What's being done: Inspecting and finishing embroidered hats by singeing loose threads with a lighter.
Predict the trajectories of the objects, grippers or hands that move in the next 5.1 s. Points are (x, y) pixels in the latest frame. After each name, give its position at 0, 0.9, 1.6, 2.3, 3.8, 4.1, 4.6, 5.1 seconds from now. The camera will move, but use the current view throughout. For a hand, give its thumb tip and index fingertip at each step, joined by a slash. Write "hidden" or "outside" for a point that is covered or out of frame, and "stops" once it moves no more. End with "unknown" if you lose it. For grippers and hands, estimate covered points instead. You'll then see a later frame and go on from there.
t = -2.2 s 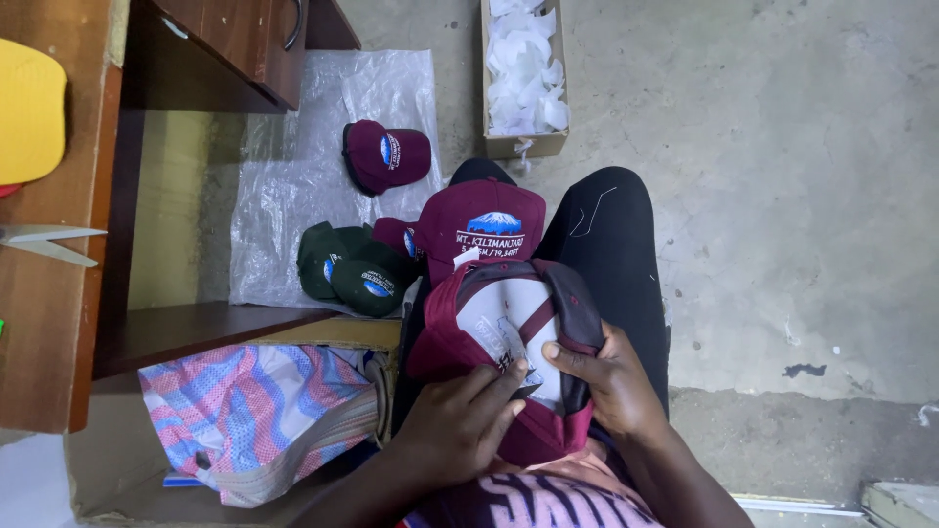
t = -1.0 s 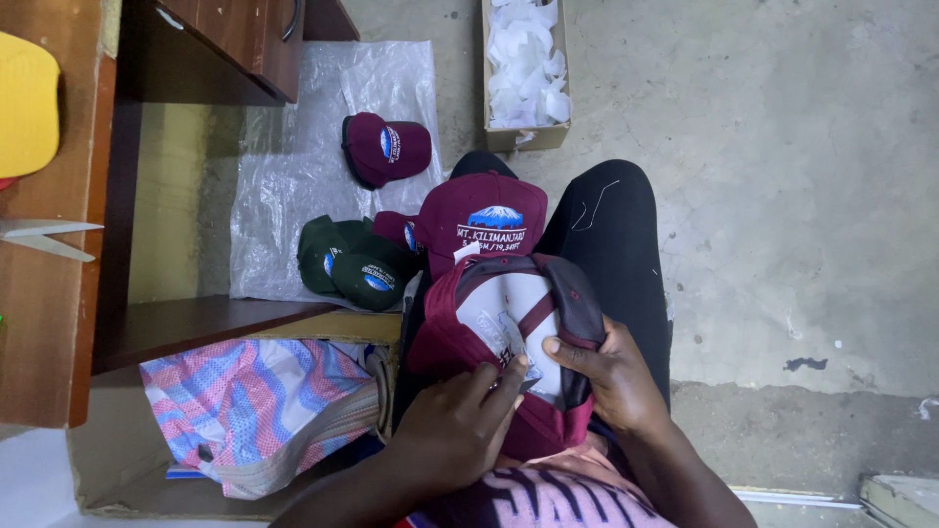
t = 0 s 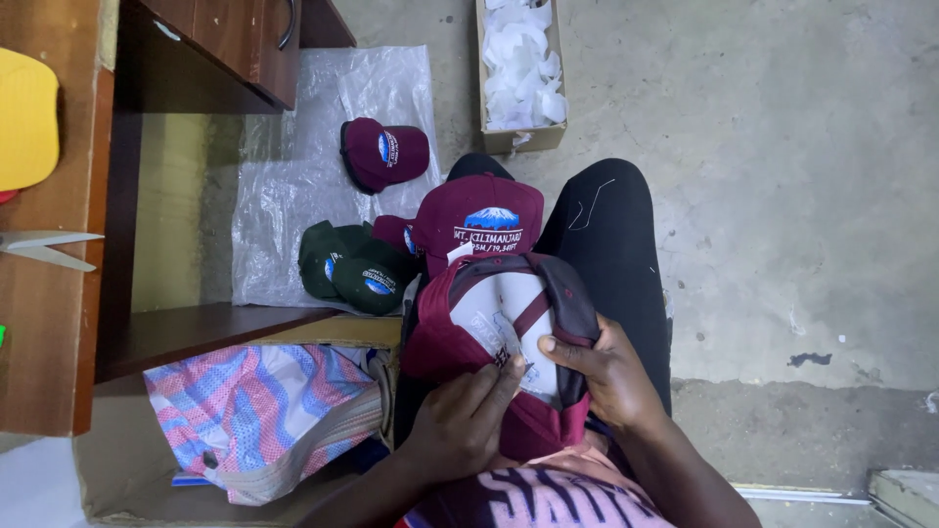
maroon embroidered cap: (499, 346) (509, 349) (481, 366) (494, 350) (493, 304) (449, 308) (483, 350) (506, 350)
small thread snips: (518, 378) hidden hidden hidden (348, 336) (312, 376) hidden hidden
left hand: (506, 393)/(514, 356) (482, 394)/(476, 368) (439, 297)/(452, 288) (415, 250)/(415, 253) (369, 319)/(376, 296) (341, 356)/(335, 325) (498, 428)/(495, 403) (371, 338)/(385, 319)
right hand: (549, 348)/(542, 326) (558, 347)/(550, 318) (518, 362)/(490, 324) (607, 347)/(509, 324) (564, 298)/(527, 295) (572, 304)/(528, 307) (554, 309)/(530, 280) (555, 276)/(542, 253)

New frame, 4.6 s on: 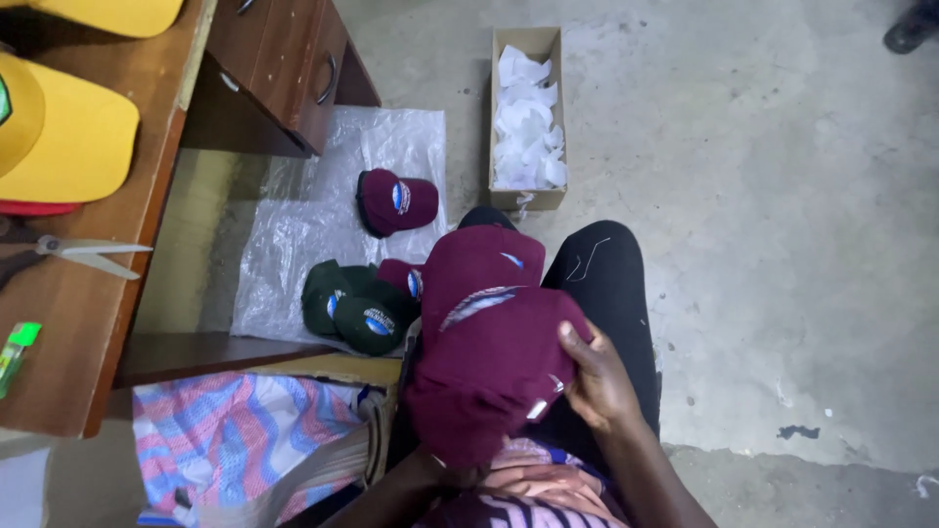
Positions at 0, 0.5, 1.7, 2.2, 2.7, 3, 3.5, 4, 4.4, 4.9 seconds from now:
maroon embroidered cap: (491, 367) (512, 368) (499, 358) (498, 368) (502, 364) (504, 360) (511, 355) (510, 353) (515, 349) (518, 347)
small thread snips: hidden hidden hidden (524, 411) (522, 407) (525, 404) (529, 403) (529, 398) stops
left hand: (500, 445)/(498, 420) (391, 346)/(403, 332) (484, 405)/(470, 363) (514, 416)/(527, 376) (512, 417)/(527, 382) (516, 416)/(528, 379) (523, 416)/(530, 372) (517, 412)/(534, 373) stops
right hand: (560, 329)/(537, 305) (561, 301)/(549, 282) (549, 358)/(527, 361) (548, 371)/(548, 390) (544, 377)/(540, 387) (545, 375)/(542, 385) (550, 370)/(543, 378) (553, 367)/(540, 372) stops

